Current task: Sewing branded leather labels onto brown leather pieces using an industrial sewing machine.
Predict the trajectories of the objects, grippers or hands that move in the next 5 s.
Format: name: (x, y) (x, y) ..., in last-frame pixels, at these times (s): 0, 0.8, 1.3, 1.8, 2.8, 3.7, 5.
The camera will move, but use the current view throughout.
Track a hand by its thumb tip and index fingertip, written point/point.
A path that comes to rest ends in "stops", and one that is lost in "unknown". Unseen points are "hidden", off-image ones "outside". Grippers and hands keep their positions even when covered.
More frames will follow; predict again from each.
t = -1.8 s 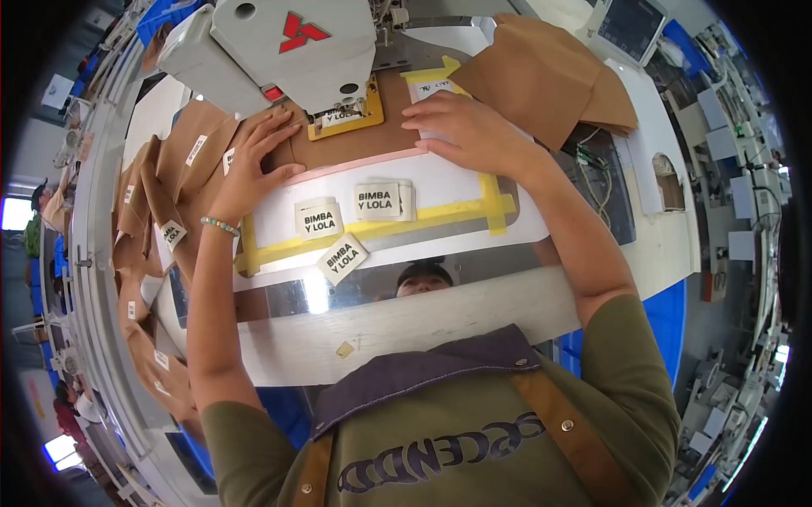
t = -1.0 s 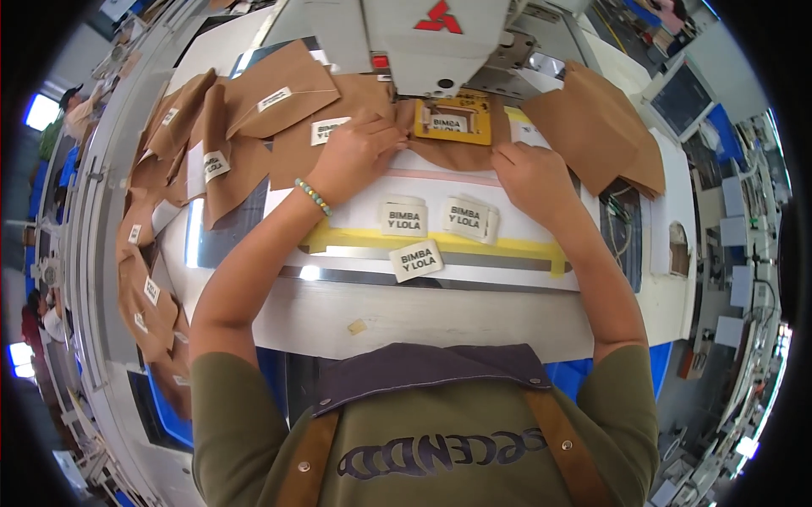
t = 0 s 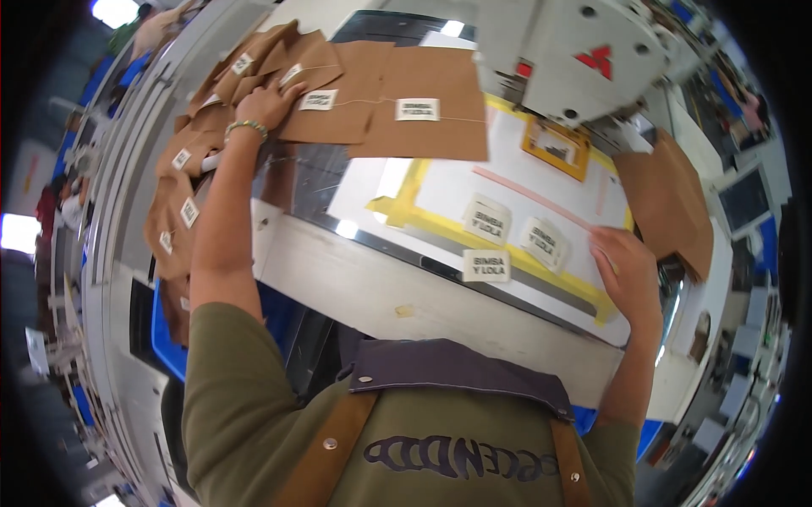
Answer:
brown leather piece with label: (419, 105) (363, 137) (355, 100) stops
brown leather piece with label: (325, 99) (238, 184) (247, 162) stops
bunch of labeled leather pieces: (209, 133) (186, 285) (176, 259) stops
brown leather piece: hidden hidden hidden (662, 190) (615, 196) (531, 156) (533, 160)
left hand: (298, 86)/(279, 82) (156, 235)/(150, 242) (563, 348)/(535, 316) (544, 375)/(592, 333) (524, 212)/(546, 203) (448, 186)/(475, 153) (450, 197)/(474, 161)
right hand: (599, 252)/(598, 239) (594, 244)/(589, 232) (586, 247)/(586, 232) (623, 235)/(629, 217) (608, 252)/(600, 240) (566, 236)/(575, 196) (566, 249)/(577, 205)

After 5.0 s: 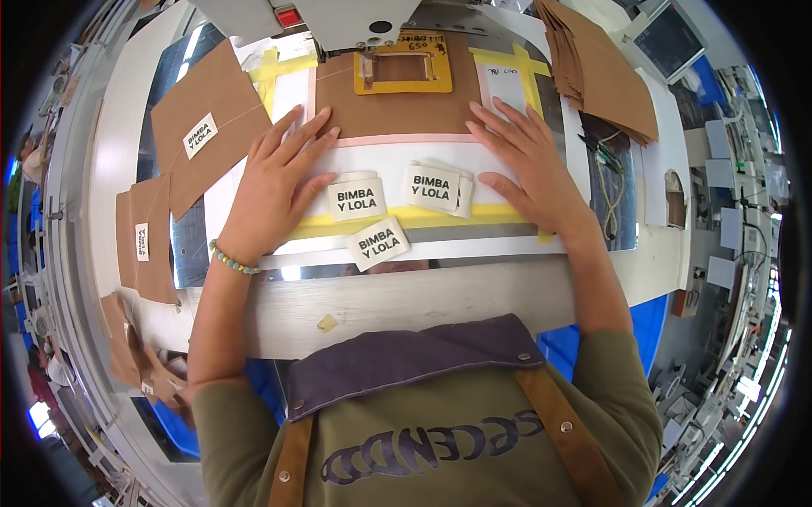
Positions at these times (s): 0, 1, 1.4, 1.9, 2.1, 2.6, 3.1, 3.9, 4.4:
white BIMBA Y LOLA label: (431, 188) (431, 188) (423, 181) (389, 201) (391, 191) (405, 69) (401, 76) (390, 75) (391, 75)
small stack of white BIMBA Y LOLA labels: (378, 243) (378, 243) (370, 228) (378, 234) (377, 223) stops
left hand: (327, 179)/(334, 130) (377, 258)/(373, 185) (367, 252)/(369, 199) (360, 225)/(355, 179) (366, 210)/(369, 156) (343, 157)/(346, 117) (377, 120)/(385, 80) (348, 122)/(351, 80) (343, 129)/(348, 83)
right hand: (479, 176)/(473, 124) (446, 213)/(443, 163) (424, 209)/(416, 176) (407, 200)/(408, 193) (416, 184)/(416, 183) (417, 52)/(413, 49) (410, 71)/(399, 64) (423, 91)/(396, 84) (426, 91)/(389, 85)

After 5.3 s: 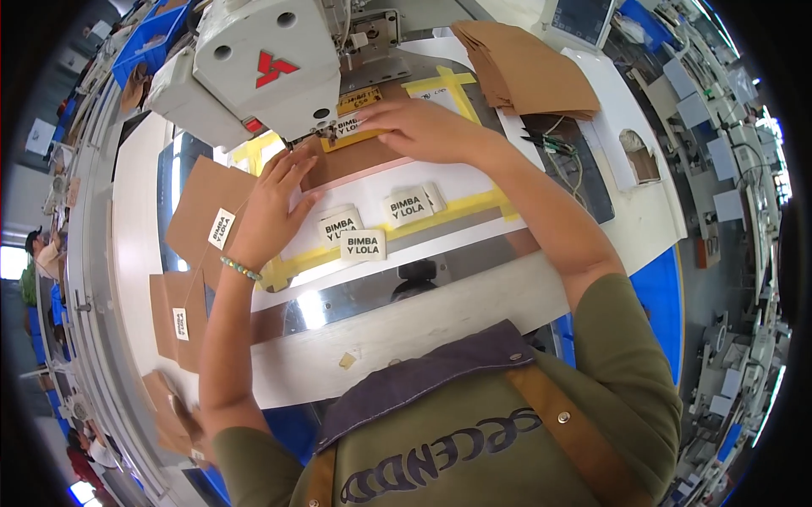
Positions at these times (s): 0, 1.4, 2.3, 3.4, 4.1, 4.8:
brown leather piece: (355, 146) (361, 146) (352, 135) (361, 149) (225, 187) (231, 186)
brown leather piece: hidden hidden hidden hidden (532, 72) (498, 79)
white BIMBA Y LOLA label: (351, 125) (341, 133) (331, 125) (355, 140) (224, 188) (230, 188)
left hand: (315, 195)/(314, 158) (349, 168)/(351, 138) (322, 161)/(317, 128) (315, 181)/(318, 169) (193, 241)/(195, 215) (367, 206)/(389, 164)
right hand: (385, 134)/(365, 128) (453, 79)/(441, 73) (449, 84)/(439, 78) (407, 177)/(417, 160) (503, 102)/(502, 89) (470, 128)/(465, 124)

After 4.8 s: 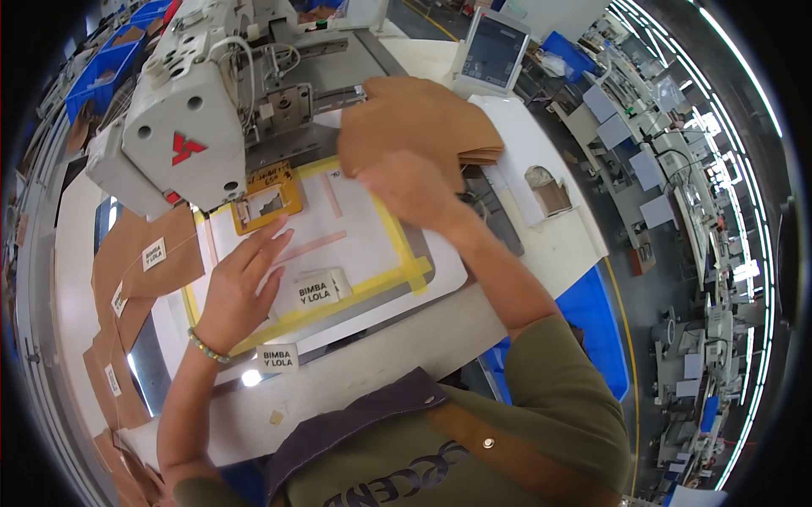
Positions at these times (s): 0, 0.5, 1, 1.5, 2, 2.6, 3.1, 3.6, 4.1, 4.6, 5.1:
brown leather piece: (396, 137) (320, 190) (295, 203) (306, 199) (297, 198) (292, 197) (266, 223) (265, 226) (267, 225) (265, 232) (269, 232)
left hand: (273, 273)/(289, 233) (276, 256)/(278, 252) (240, 272)/(244, 264) (260, 261)/(264, 250) (259, 269)/(265, 258) (248, 266)/(251, 258) (233, 293)/(235, 261) (231, 297)/(229, 267) (235, 298)/(232, 266) (234, 300)/(223, 271) (282, 378)/(279, 349)
right hand: (368, 189)/(364, 185) (350, 245)/(342, 237) (354, 217)/(341, 209) (375, 214)/(365, 208) (370, 196)/(361, 186) (360, 208)/(354, 202) (347, 250)/(329, 216) (344, 259)/(327, 229) (345, 260)/(329, 229) (343, 257)/(325, 229) (328, 290)/(307, 267)

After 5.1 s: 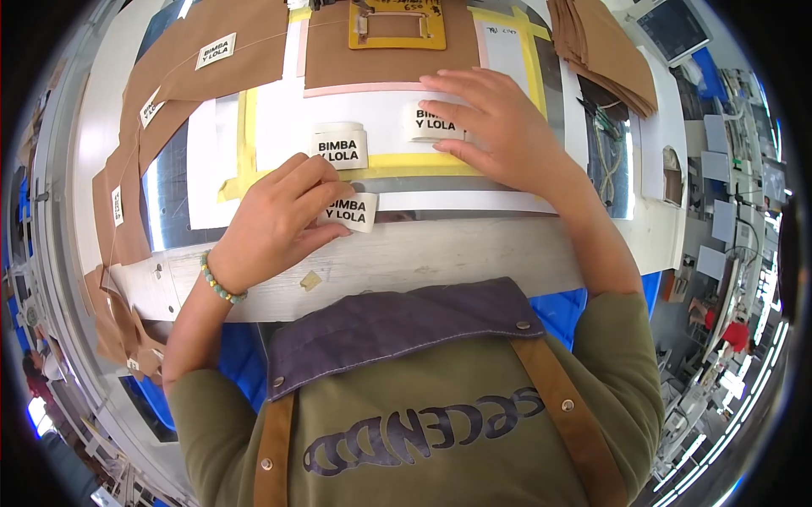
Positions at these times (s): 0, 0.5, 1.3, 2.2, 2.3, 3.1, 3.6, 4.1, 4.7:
brown leather piece: (391, 51) (391, 51) (391, 51) (397, 50) (395, 50) (386, 50) (385, 39) (383, 27) (394, 29)
small stack of white BIMBA Y LOLA labels: (349, 210) (370, 167) (336, 139) stops
white BIMBA Y LOLA label: hidden (380, 166) (401, 24) (395, 27) (393, 27) (386, 27) (385, 20) (388, 10) (378, 15)
left hand: (337, 234)/(350, 196) (357, 184)/(367, 150) (362, 77)/(376, 39) (366, 69)/(374, 33) (362, 68)/(372, 32) (333, 75)/(339, 34) (328, 73)/(338, 29) (318, 72)/(333, 28) (340, 66)/(355, 23)
right hand: (440, 146)/(426, 109) (383, 160)/(364, 147) (401, 17)/(395, 14) (435, 43)/(417, 35) (429, 44)/(409, 32) (420, 41)/(385, 38) (413, 35)/(379, 28) (416, 34)/(390, 26) (506, 1)/outside

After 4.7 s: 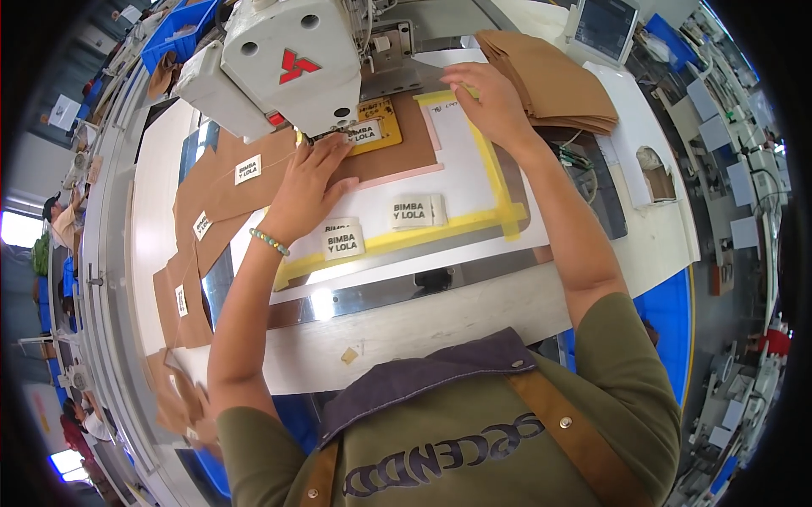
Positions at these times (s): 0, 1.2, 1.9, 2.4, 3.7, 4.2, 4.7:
brown leather piece: (374, 147) (364, 160) (352, 150) (359, 153) hidden hidden hidden
brown leather piece: hidden hidden hidden hidden (547, 74) (545, 67) (459, 113)
white BIMBA Y LOLA label: (363, 133) (349, 144) (342, 135) (352, 134) (241, 175) stops
left hand: (346, 182)/(348, 143) (350, 176)/(355, 148) (312, 184)/(304, 147) (315, 170)/(315, 149) (243, 214)/(256, 181) unknown
right hand: (454, 87)/(445, 80) (455, 95)/(448, 88) (415, 152)/(402, 141) (408, 166)/(400, 142) (556, 112)/(555, 100) (565, 76)/(562, 70) (450, 161)/(435, 155)

